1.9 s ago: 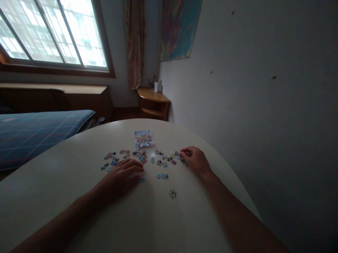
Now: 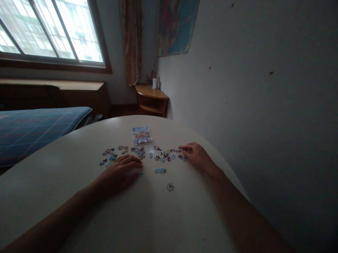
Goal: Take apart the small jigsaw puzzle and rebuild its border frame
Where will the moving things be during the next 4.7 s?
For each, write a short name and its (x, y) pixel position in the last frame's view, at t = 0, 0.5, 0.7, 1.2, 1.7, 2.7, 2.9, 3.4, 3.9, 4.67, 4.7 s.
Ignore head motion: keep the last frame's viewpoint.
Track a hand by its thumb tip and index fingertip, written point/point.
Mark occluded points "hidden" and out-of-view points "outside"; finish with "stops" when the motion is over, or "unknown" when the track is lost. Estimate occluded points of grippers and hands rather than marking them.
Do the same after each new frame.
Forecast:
dark blue and red puzzle piece: hidden hidden hidden hidden hidden (186, 144) (187, 139) (155, 211) (162, 218) stops
right hand: (183, 151)/(179, 148) (185, 149)/(183, 146) (186, 148)/(184, 145) (190, 146)/(188, 143) (184, 151)/(181, 150) (186, 145)/(184, 143) (188, 139)/(186, 138) (160, 210)/(155, 212) (174, 158)/(173, 159) (185, 151)/(186, 150) (185, 151)/(186, 150)

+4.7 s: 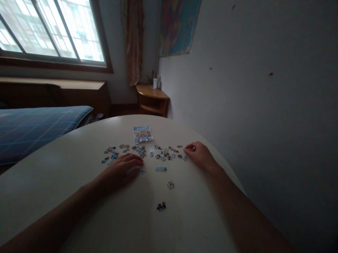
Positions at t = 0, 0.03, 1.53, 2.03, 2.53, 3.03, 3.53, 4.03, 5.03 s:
left hand: (138, 169)/(144, 167) (138, 169)/(144, 167) (107, 148)/(108, 148) (109, 155)/(109, 151) (113, 160)/(113, 160) (110, 158)/(112, 160) (119, 166)/(122, 162) (118, 159)/(117, 160) (117, 163)/(116, 161)
right hand: (185, 150)/(186, 149) (185, 150)/(186, 149) (183, 144)/(185, 136) (176, 149)/(178, 142) stops

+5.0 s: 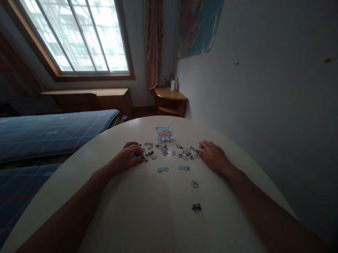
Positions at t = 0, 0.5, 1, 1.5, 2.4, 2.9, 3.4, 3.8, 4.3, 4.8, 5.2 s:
left hand: (143, 159)/(142, 158) (145, 158)/(145, 160) (146, 159)/(147, 159) (147, 160)/(148, 162) (142, 157)/(145, 158) (140, 150)/(140, 148) (134, 147)/(132, 145) (126, 145)/(128, 143) (129, 147)/(135, 144) (135, 149)/(139, 147) (134, 153)/(137, 151)
right hand: (197, 150)/(199, 144) (197, 150)/(200, 144) (197, 150)/(199, 145) (197, 150)/(199, 145) (199, 150)/(198, 145) (193, 153)/(191, 146) stops

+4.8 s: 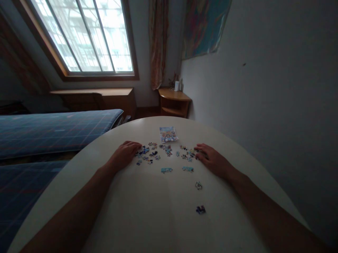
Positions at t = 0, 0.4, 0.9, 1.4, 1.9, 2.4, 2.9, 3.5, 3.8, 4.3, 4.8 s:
light blue puzzle edge piece: hidden hidden hidden (142, 150) (141, 151) (171, 163) (173, 164) (172, 169) (174, 169) (175, 170) (176, 171)
left hand: (139, 148)/(143, 147) (138, 152)/(141, 150) (140, 156)/(140, 153) (140, 153)/(138, 153) (142, 151)/(140, 151) (167, 163)/(169, 163) (169, 166)/(170, 161) (166, 170)/(169, 169) (166, 170)/(168, 169) (166, 170)/(169, 170) (167, 170)/(171, 171)
right hand: (197, 154)/(193, 149) (197, 154)/(194, 149) (196, 154)/(193, 149) (197, 154)/(193, 149) (196, 155)/(193, 149) (196, 148)/(195, 151) (178, 169)/(172, 166) (175, 170)/(172, 170) (174, 171)/(172, 167) (175, 172)/(175, 169) (176, 171)/(175, 169)

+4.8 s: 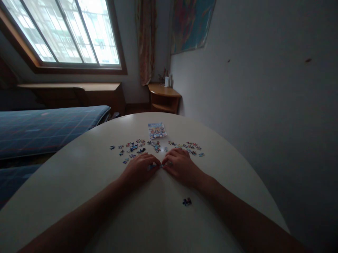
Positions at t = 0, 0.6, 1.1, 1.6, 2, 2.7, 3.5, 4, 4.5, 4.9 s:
dark blue and red puzzle piece: (187, 202) (187, 202) (187, 202) (187, 202) (187, 202) (187, 202) (185, 204) (187, 209) stops
left hand: (155, 166)/(160, 166) (156, 169)/(163, 170) (157, 175)/(167, 170) (158, 174)/(166, 170) (155, 171)/(161, 166) (155, 166)/(160, 165) (155, 164)/(159, 163) (141, 148)/(145, 145) (137, 151)/(141, 148) (136, 149)/(139, 148)
right hand: (164, 166)/(163, 165) (174, 165)/(174, 163) (172, 166)/(171, 164) (171, 166)/(170, 167) (179, 166)/(175, 166) (187, 186)/(186, 179) (191, 211)/(188, 203) (183, 187)/(184, 183) (180, 152)/(178, 145) (179, 152)/(178, 146)

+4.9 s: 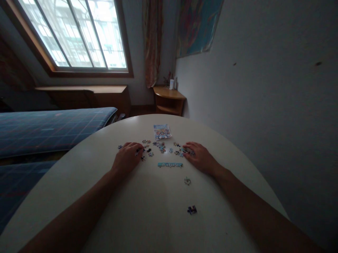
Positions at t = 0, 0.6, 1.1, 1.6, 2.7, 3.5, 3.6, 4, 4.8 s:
dark navy puzzle edge piece: (149, 150) (147, 151) (146, 150) (146, 149) (176, 208) stops
left hand: (142, 150)/(145, 149) (146, 151)/(147, 153) (145, 151)/(146, 150) (145, 151)/(146, 149) (171, 199)/(175, 196) (130, 160)/(130, 160) (131, 161)/(131, 160) (123, 152)/(123, 150) (120, 147)/(120, 145)

